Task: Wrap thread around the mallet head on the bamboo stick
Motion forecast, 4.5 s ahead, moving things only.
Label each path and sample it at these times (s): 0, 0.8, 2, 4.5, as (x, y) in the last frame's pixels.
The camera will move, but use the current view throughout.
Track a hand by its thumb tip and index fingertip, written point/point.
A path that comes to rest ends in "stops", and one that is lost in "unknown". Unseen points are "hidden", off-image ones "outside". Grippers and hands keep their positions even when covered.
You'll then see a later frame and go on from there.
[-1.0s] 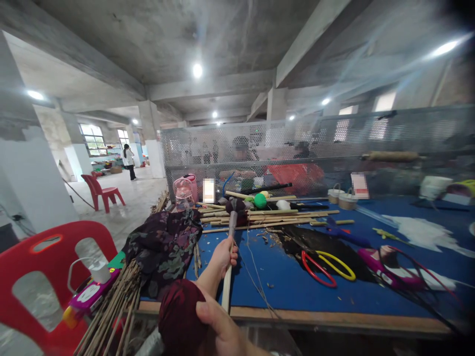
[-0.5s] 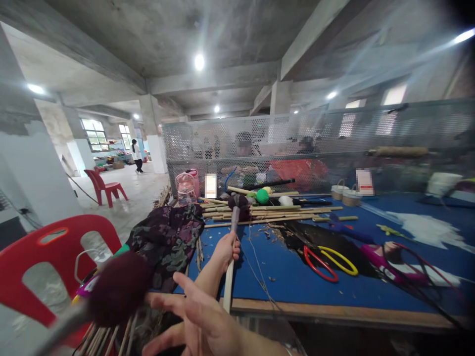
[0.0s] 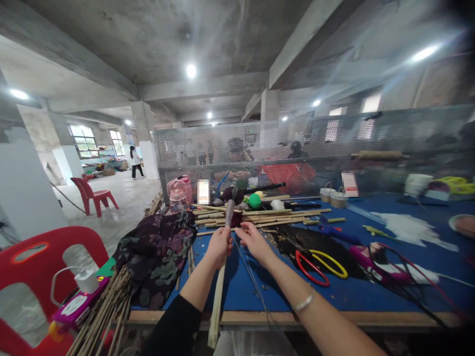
green-headed mallet: (260, 200) (260, 200) (256, 198) (166, 242)
thin thread strand: (249, 267) (255, 281) (250, 270) (250, 270)
left hand: (231, 225)/(231, 234) (232, 233)/(233, 241) (228, 227)/(226, 236) (228, 238)/(227, 243)
right hand: (236, 227)/(238, 228) (233, 246)/(235, 240) (252, 201)/(251, 189) (178, 270)/(177, 268)

